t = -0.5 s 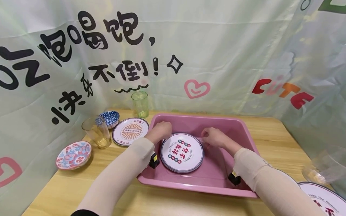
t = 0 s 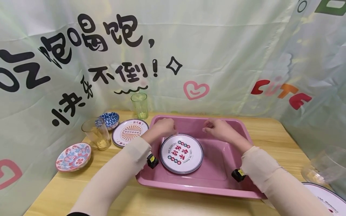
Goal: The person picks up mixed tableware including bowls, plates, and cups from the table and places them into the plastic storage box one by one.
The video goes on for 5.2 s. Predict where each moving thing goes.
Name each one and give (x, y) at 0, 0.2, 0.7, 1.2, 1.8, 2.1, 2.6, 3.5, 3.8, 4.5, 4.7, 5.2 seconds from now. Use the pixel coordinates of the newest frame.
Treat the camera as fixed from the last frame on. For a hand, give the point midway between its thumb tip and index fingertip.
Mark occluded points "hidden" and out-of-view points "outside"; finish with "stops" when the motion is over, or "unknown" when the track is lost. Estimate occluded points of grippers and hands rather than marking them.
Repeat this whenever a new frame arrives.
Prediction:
left hand: (178, 134) (178, 133) (166, 126) (148, 124) (133, 128) (130, 134) (125, 145) (122, 144) (121, 142) (116, 135) (116, 133) (112, 129)
right hand: (207, 129) (211, 126) (228, 125) (251, 126) (260, 141) (254, 145) stops

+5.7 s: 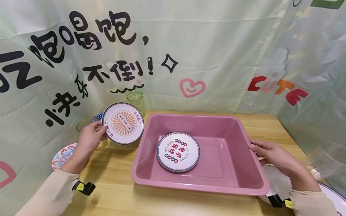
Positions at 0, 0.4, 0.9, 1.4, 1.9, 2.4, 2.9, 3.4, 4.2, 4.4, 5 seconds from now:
white plate with orange sunburst: (123, 123) (121, 118) (123, 111) (132, 104) (145, 102) (156, 99) (170, 101) (175, 99) (181, 111) (182, 115) (185, 126)
left hand: (107, 126) (105, 122) (105, 114) (114, 108) (128, 105) (138, 102) (151, 105) (158, 104) (164, 113) (166, 116) (171, 124)
right hand: (252, 144) (252, 144) (252, 145) (252, 145) (252, 145) (252, 144) (252, 126) (231, 111) (208, 108) (206, 112) (207, 123)

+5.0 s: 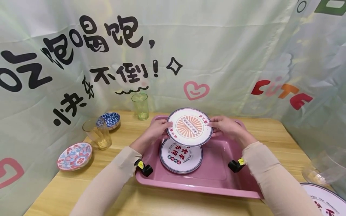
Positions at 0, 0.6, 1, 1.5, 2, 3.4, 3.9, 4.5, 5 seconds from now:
white plate with orange sunburst: (189, 127) (188, 134) (187, 138) (186, 144) (184, 149) (182, 152) stops
left hand: (175, 125) (172, 125) (171, 127) (171, 131) (168, 140) (170, 143) (170, 143) (176, 139) (177, 128)
right hand: (211, 125) (208, 131) (208, 135) (207, 142) (205, 148) (201, 148) (201, 146) (204, 140) (208, 131)

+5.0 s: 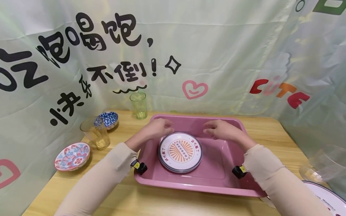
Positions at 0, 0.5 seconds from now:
left hand: (176, 127) (163, 122)
right hand: (207, 130) (223, 123)

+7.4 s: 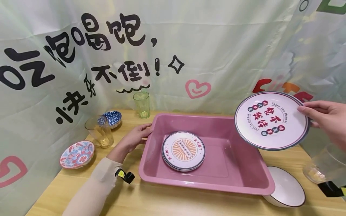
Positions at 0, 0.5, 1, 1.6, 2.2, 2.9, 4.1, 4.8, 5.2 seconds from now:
white plate with red characters and colored circles: (272, 121) (248, 118) (225, 115) (206, 118) (195, 125) (190, 136) (185, 145) (184, 148) (184, 148)
left hand: (155, 127) (151, 117) (166, 105) (182, 107) (180, 110) (178, 119) (174, 130) (171, 132) (171, 133)
right hand: (303, 106) (274, 106) (251, 103) (228, 108) (215, 116) (209, 128) (204, 140) stops

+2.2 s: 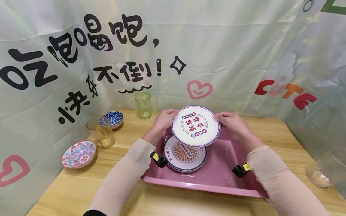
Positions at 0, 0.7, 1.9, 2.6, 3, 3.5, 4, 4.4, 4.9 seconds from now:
white plate with red characters and colored circles: (196, 126) (191, 137) (186, 146) (185, 149) stops
left hand: (182, 111) (180, 119) (175, 130) (172, 132) (172, 133) (172, 134) (173, 134) (176, 135) (183, 132)
right hand: (217, 117) (210, 129) (205, 141) (205, 142) (204, 143) (205, 143) (205, 143) (205, 141) (209, 134)

